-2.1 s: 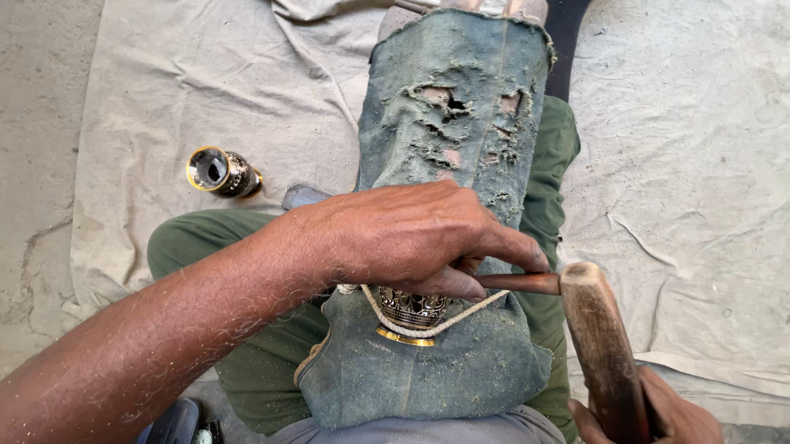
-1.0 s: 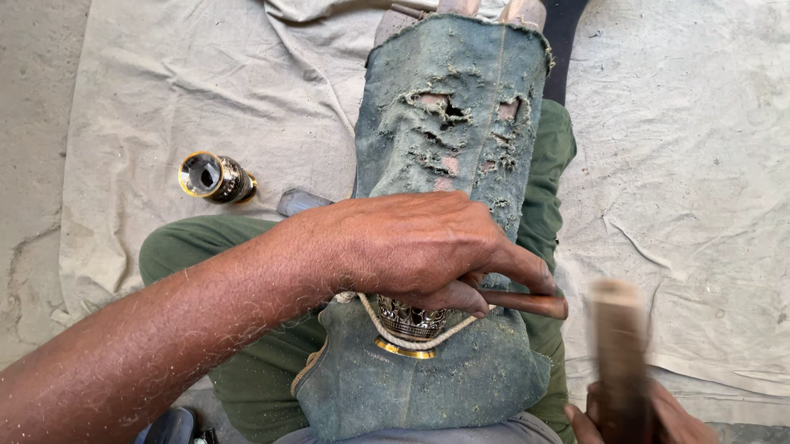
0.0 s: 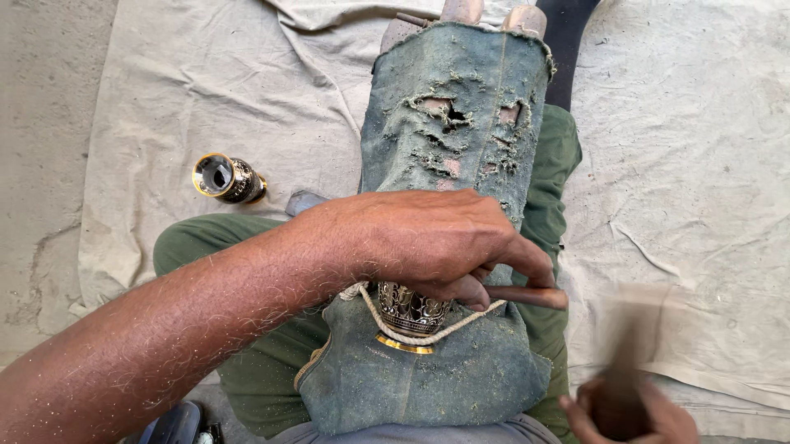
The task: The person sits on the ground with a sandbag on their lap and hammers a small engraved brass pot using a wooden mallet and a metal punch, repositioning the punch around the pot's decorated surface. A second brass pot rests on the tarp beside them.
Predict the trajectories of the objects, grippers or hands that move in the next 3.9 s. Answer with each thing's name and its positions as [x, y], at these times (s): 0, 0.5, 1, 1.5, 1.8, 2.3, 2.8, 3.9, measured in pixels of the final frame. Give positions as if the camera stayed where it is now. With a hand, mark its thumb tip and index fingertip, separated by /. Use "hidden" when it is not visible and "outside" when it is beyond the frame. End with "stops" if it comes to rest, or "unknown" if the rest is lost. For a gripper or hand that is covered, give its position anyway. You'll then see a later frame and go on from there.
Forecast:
wooden mallet stick: [627, 364] [628, 339] [745, 317] [668, 288] [789, 332] [678, 310] [713, 403] [724, 216]
metal punch: [509, 294] [514, 262] [485, 256] [490, 263] [495, 263] [500, 256] [501, 282] [426, 244]
left hand: [478, 313]/[544, 283] [495, 293]/[556, 246] [482, 288]/[528, 221] [482, 286]/[526, 230] [494, 285]/[529, 231] [485, 279]/[519, 240] [491, 306]/[520, 277] [443, 276]/[427, 226]
right hand: [582, 397]/[606, 376] [563, 379]/[583, 361] [653, 341]/[698, 302] [683, 313]/[690, 281] [683, 354]/[705, 313] [600, 364]/[640, 322] [603, 374]/[651, 364] [630, 302]/[675, 238]

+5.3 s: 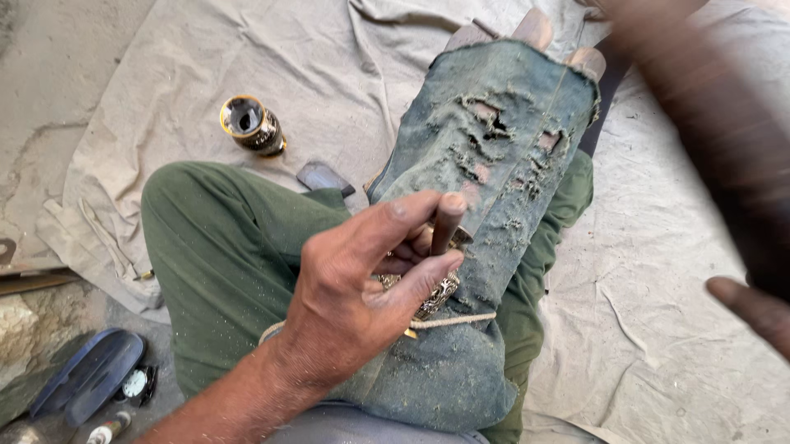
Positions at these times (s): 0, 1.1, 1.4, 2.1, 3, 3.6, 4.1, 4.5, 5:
wooden mallet stick: [722, 148] [604, 326] [563, 342] [561, 364] [662, 432] [561, 382] [553, 362] [697, 336] [625, 232]
metal punch: [443, 231] [477, 263] [370, 243] [489, 259] [508, 306] [430, 241] [392, 223] [423, 248] [426, 249]
left hand: [455, 269]/[455, 200] [455, 290]/[495, 250] [388, 289]/[394, 226] [462, 297]/[502, 246] [472, 320]/[547, 300] [427, 283]/[429, 228] [404, 244]/[399, 207] [440, 273]/[429, 226] [442, 275]/[422, 221]
right hand: [687, 301]/[710, 290] [609, 389]/[651, 317] [514, 368]/[543, 334] [531, 385]/[554, 361] [553, 420]/[574, 423] [526, 383]/[538, 365] [534, 349]/[534, 340] [583, 369]/[628, 327] [676, 302]/[697, 243]

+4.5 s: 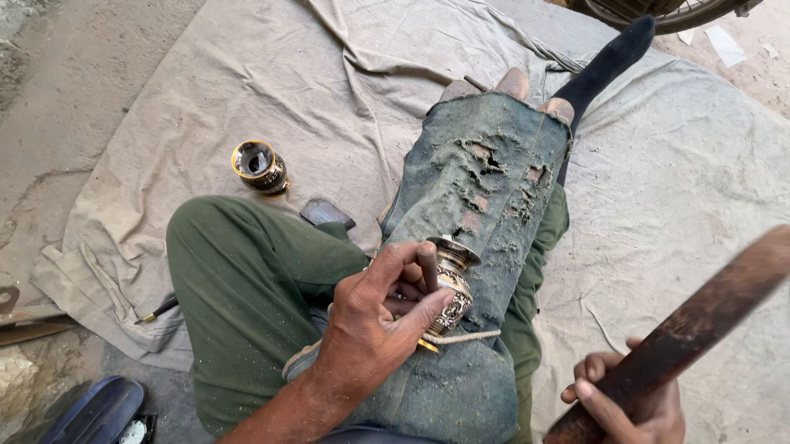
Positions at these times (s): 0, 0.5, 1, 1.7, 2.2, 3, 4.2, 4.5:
wooden mallet stick: [676, 343] [605, 250] [569, 211] [571, 214] [545, 272] [560, 224] [588, 227] [570, 235]
metal punch: [430, 274] [433, 274] [429, 270] [435, 275] [441, 283] [450, 286] [410, 262] [416, 255]
left hand: [447, 296]/[434, 253] [449, 299]/[428, 249] [443, 301]/[429, 245] [443, 302]/[436, 254] [448, 308]/[443, 254] [452, 314]/[458, 259] [433, 284]/[412, 238] [435, 283]/[418, 229]
right hand: [579, 383]/[615, 339] [656, 310]/[666, 257] [646, 304]/[642, 252] [631, 309]/[618, 245] [636, 330]/[609, 275] [617, 317]/[627, 264] [648, 301]/[658, 236] [642, 304]/[639, 235]

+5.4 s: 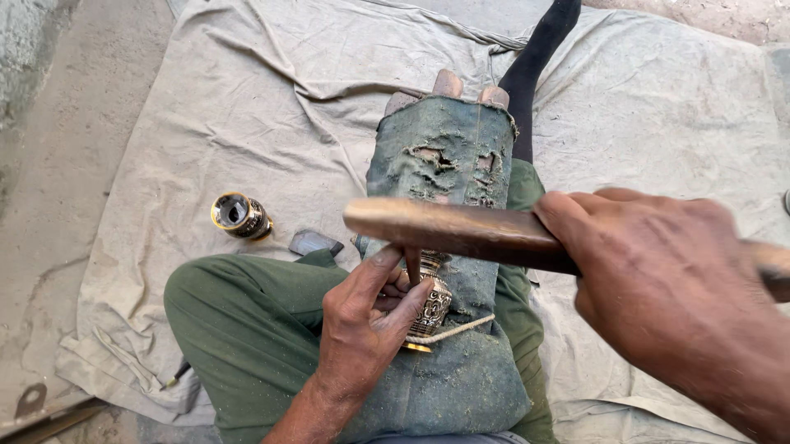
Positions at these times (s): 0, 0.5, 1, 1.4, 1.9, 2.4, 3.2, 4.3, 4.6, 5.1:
wooden mallet stick: [537, 242] [518, 246] [500, 240] [505, 243] [512, 263] [497, 253] [682, 303] [567, 267] [632, 254] [694, 293]
metal punch: [413, 269] [421, 277] [427, 279] [430, 281] [435, 291] [439, 291] [440, 258] [460, 272] [465, 273] [472, 279]
left hand: [427, 290]/[408, 238] [435, 299]/[421, 251] [437, 304]/[427, 254] [438, 307]/[432, 247] [441, 314]/[436, 253] [443, 316]/[440, 269] [446, 291]/[446, 230] [453, 304]/[472, 246] [456, 305]/[477, 248] [457, 310]/[484, 250]
right hand: [595, 260]/[571, 228] [556, 261]/[532, 214] [556, 268]/[536, 227] [565, 286]/[555, 252] [558, 285]/[546, 235] [545, 280]/[532, 232] [591, 333]/[610, 267] [580, 337]/[605, 314] [579, 335]/[602, 306] [615, 379]/[642, 353]

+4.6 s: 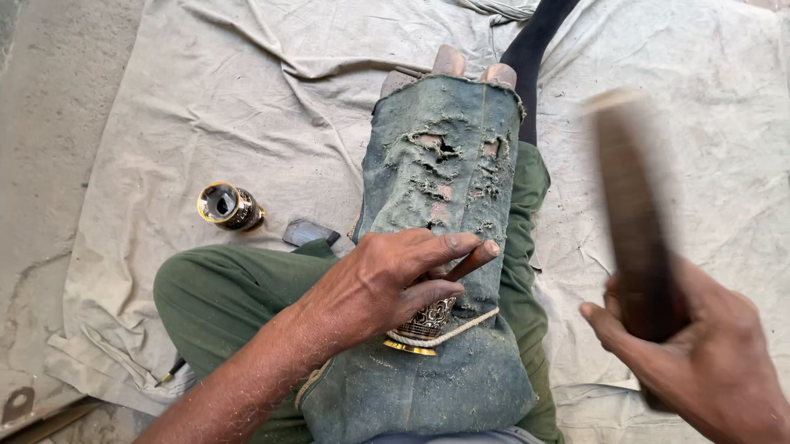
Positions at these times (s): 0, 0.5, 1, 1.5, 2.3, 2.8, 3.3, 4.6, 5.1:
wooden mallet stick: [639, 241] [700, 279] [630, 328] [611, 343] [779, 400] [785, 393] outside [754, 321] [743, 294]
metal punch: [467, 265] [474, 271] [478, 278] [481, 288] [492, 294] [493, 296] [502, 292] [502, 265] [504, 277]
left hand: [457, 298]/[479, 239] [459, 304]/[487, 241] [463, 309]/[497, 250] [461, 313]/[501, 262] [471, 324]/[525, 273] [469, 317]/[528, 272] [483, 320]/[540, 268] [487, 301]/[512, 252] [488, 310]/[519, 266]
right hand: [582, 324]/[607, 294] [617, 365]/[644, 339] [610, 380]/[633, 358] [618, 404]/[651, 384] [635, 423]/[662, 406] [643, 418]/[676, 395] [661, 413]/[699, 387] [640, 379]/[670, 348] [661, 345]/[674, 316]

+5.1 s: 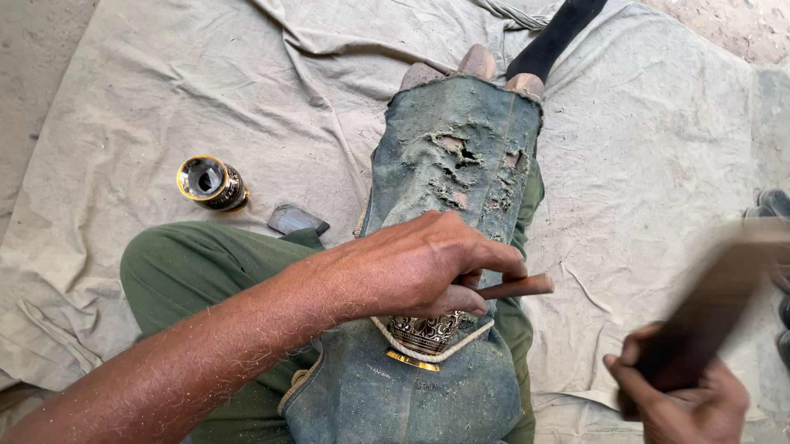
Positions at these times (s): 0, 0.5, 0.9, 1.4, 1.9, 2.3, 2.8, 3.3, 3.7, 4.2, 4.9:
wooden mallet stick: [704, 321] [687, 298] [677, 236] [746, 209] [774, 119] [789, 134] [672, 225] outside outside [552, 256] [580, 280]
metal punch: [504, 290] [484, 263] [471, 261] [464, 264] [448, 250] [433, 264] [445, 269] [436, 265] [445, 263] [399, 276] [377, 262]
engraved brass pot: [423, 327] [423, 327] [423, 327] [423, 327] [423, 327] [423, 327] [423, 327] [423, 327] [423, 327] [428, 307] [430, 312]
left hand: [484, 321]/[520, 280] [483, 303]/[515, 256] [466, 298]/[476, 243] [467, 304]/[467, 243] [459, 289]/[445, 239] [451, 297]/[434, 240] [459, 298]/[442, 244] [455, 294]/[434, 245] [459, 295]/[444, 242] [406, 306]/[399, 252] [388, 296]/[382, 244]
right hand: [625, 361]/[639, 335] [623, 364]/[640, 339] [665, 321]/[681, 301] [660, 265]/[668, 245] [687, 216]/[694, 198] [733, 231]/[752, 217] [733, 251]/[741, 246] [752, 200]/[758, 190] [728, 211]/[748, 202] [510, 331]/[510, 288] [511, 344]/[523, 309]

